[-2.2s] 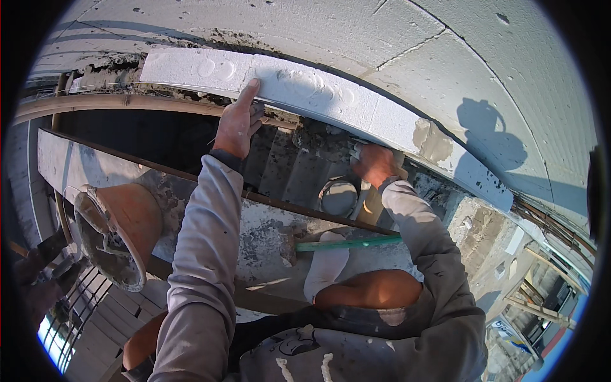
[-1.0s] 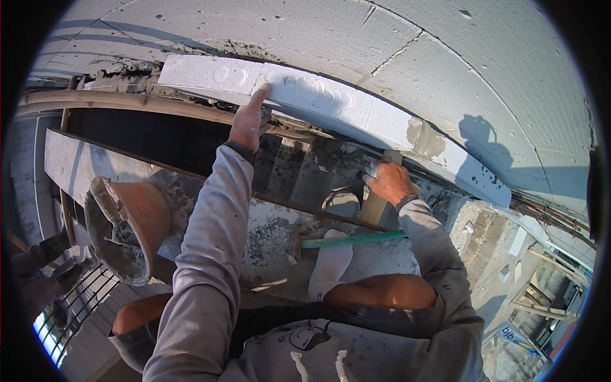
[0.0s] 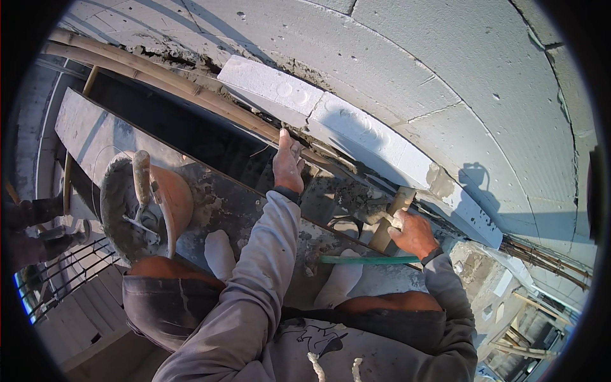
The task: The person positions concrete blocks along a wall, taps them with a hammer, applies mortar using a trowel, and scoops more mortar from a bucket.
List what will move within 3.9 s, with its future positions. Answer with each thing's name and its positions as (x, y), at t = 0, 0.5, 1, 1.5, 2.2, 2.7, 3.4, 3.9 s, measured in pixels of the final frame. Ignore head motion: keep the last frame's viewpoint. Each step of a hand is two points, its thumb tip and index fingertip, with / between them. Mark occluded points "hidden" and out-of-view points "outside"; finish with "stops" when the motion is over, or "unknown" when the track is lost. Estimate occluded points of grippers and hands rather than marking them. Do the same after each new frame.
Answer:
large mortar-covered trowel with wooden handle: (370, 207) (376, 176) (358, 68) (346, 69) (335, 70) (348, 68) (356, 71) (335, 101)
left hand: (282, 131)/(291, 140) (283, 124)/(297, 124) (303, 126)/(308, 124) (316, 122)/(313, 122) (321, 128)/(310, 121) (330, 130)/(309, 123) stops
right hand: (392, 229)/(399, 217) (404, 208)/(409, 192) (377, 108)/(380, 93) (372, 105)/(370, 93) (358, 112)/(364, 96) (373, 108)/(376, 102) (368, 112)/(373, 104) (361, 143)/(366, 129)

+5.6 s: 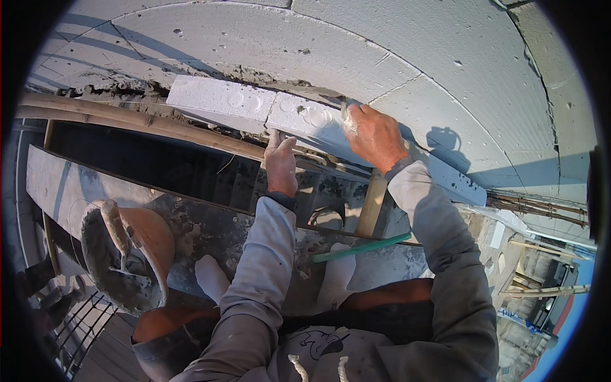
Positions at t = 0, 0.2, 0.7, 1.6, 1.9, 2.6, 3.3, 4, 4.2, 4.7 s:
large mortar-covered trowel with wooden handle: (327, 95) (311, 95) (329, 79) (350, 89) (278, 124) (365, 184) (366, 188) (368, 193) (363, 189) (345, 207)
left hand: (293, 138)/(291, 126) (296, 139)/(288, 124) (296, 137)/(280, 125) (285, 145)/(276, 134) (267, 147)/(270, 138) (273, 140)/(263, 126) (283, 140)/(267, 123) (308, 142)/(292, 122) (309, 143)/(296, 121) (291, 146)/(279, 133)
right hand: (352, 130)/(354, 114) (345, 124)/(344, 112) (352, 110)/(354, 103) (359, 131)/(371, 119) (314, 172)/(320, 165) (369, 217)/(372, 216) (372, 226)/(375, 223) (372, 229)/(379, 226) (367, 229)/(376, 226) (358, 241)/(364, 221)

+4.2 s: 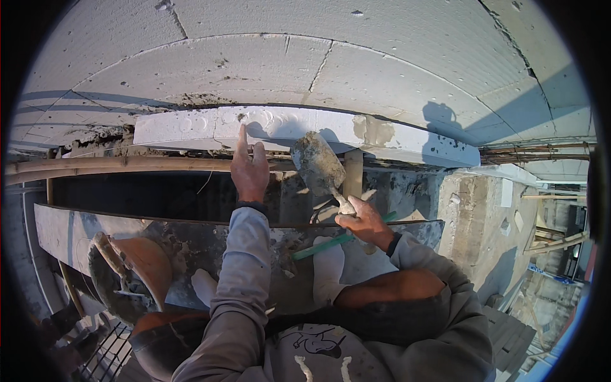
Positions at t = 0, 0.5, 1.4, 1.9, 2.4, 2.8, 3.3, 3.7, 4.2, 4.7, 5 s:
large mortar-covered trowel with wooden handle: (327, 177) (317, 198) (317, 206) (293, 202) (297, 234) (300, 231) (286, 229) (205, 232) (195, 254) (161, 235) (112, 228)
orange mortar bucket: (131, 277) (131, 277) (131, 277) (131, 277) (131, 277) (131, 277) (142, 277) (151, 276) (156, 290) (135, 275) (98, 266)
hammer with green handle: (320, 248) (320, 248) (320, 248) (320, 248) (320, 248) (320, 248) (307, 243) (260, 248) (206, 252) (165, 252) (115, 240)
left hand: (260, 146)/(244, 129) (247, 153)/(235, 143) (267, 159)/(271, 159) (253, 154)/(247, 144) (142, 239)/(142, 227) (77, 267)/(68, 262) (96, 283)/(87, 288) (123, 323)/(130, 312) (122, 323)/(127, 309) (110, 319)/(112, 308) (87, 306)/(89, 296)
right hand: (339, 216)/(350, 211) (336, 231)/(342, 209) (334, 230)/(338, 212) (318, 226)/(320, 209) (329, 253)/(321, 236) (334, 249)/(326, 233) (329, 249)/(316, 232) (239, 248)/(229, 230) (213, 272)/(209, 255) (181, 262)/(178, 248) (129, 245)/(127, 231)

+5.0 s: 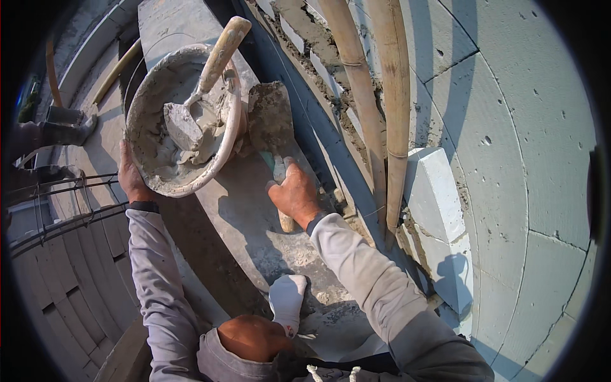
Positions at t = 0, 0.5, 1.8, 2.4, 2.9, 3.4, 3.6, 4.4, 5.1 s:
large mortar-covered trowel with wooden handle: (274, 138) (258, 160) (277, 167) (291, 186) (277, 177) (303, 150) (313, 144) (266, 54) (189, 39)
orange mortar bucket: (185, 120) (182, 96) (186, 105) (177, 114) (169, 122) (182, 109) (180, 107) (196, 102) (199, 105)
hammer with green handle: (269, 160) (259, 180) (264, 204) stops
left hand: (124, 144)/(137, 134) (127, 124)/(135, 122) (138, 139)/(136, 135) (127, 135)/(129, 142) (122, 137)/(127, 145) (129, 128)/(137, 145) (120, 126)/(132, 137) (122, 99)/(138, 105) (127, 99)/(134, 111)
right hand: (275, 182)/(285, 165) (255, 204)/(264, 193) (317, 196)/(318, 181) (326, 212)/(322, 203) (315, 205)/(309, 196) (337, 180)/(336, 168) (361, 185)/(356, 169) (275, 89)/(290, 87) (255, 10)/(255, 11)

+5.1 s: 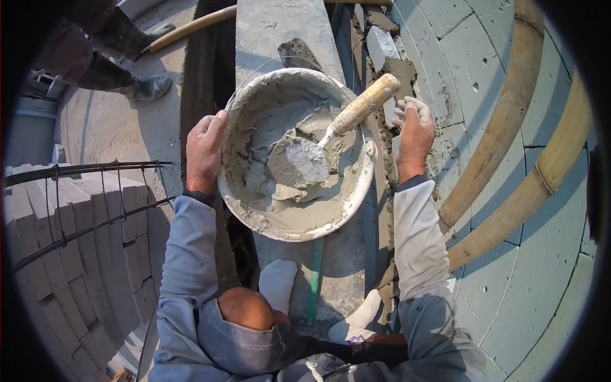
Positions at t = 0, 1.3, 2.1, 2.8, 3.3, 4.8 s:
orange mortar bucket: (296, 155) (301, 154) (300, 152) (293, 150) (284, 143) (269, 150)
small pointed trowel with pale wooden handle: (327, 139) (355, 194) (310, 206) (339, 203) (359, 216) (404, 210)
left hand: (222, 112)/(223, 129) (230, 108)/(231, 128) (228, 109)/(235, 123) (215, 108)/(228, 116) (215, 114)/(224, 105) (195, 128)/(196, 109)
right hand: (406, 103)/(401, 97) (390, 184)/(384, 175) (324, 232)/(340, 212) (348, 232)/(358, 215) (353, 239)/(370, 219) (390, 211)/(384, 215)

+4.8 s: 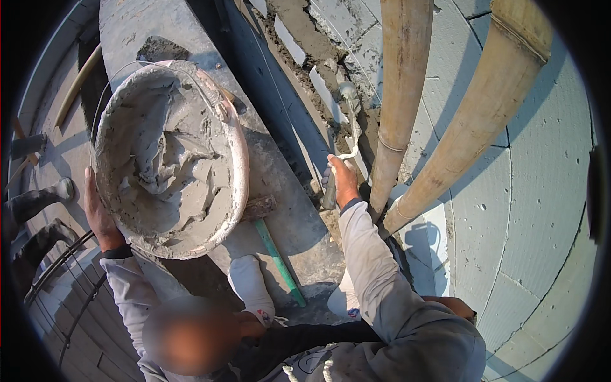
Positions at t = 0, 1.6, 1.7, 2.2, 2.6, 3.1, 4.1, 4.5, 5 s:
orange mortar bucket: (172, 160) (173, 163) (175, 162) (170, 164) (166, 159) (156, 156) (161, 154) (178, 153) (183, 152)
small pointed trowel with pale wooden handle: (349, 148) (327, 116) (328, 113) (337, 138) (347, 163) (343, 174) (334, 169) (332, 143) (197, 127)
left hand: (98, 186)/(92, 167) (103, 193)/(93, 171) (102, 193)/(93, 172) (97, 192)/(87, 171) (99, 186)/(91, 164) (99, 180)/(93, 159) (98, 177)/(99, 156) (104, 174)/(101, 157) (109, 163)/(112, 152)
right hand: (332, 156)/(330, 162) (325, 116)/(314, 127) (325, 112)/(314, 123) (329, 135)/(318, 145) (338, 155)/(327, 164) (344, 170)/(327, 174) (331, 166)/(316, 176) (306, 174)/(319, 176) (240, 124)/(236, 116)

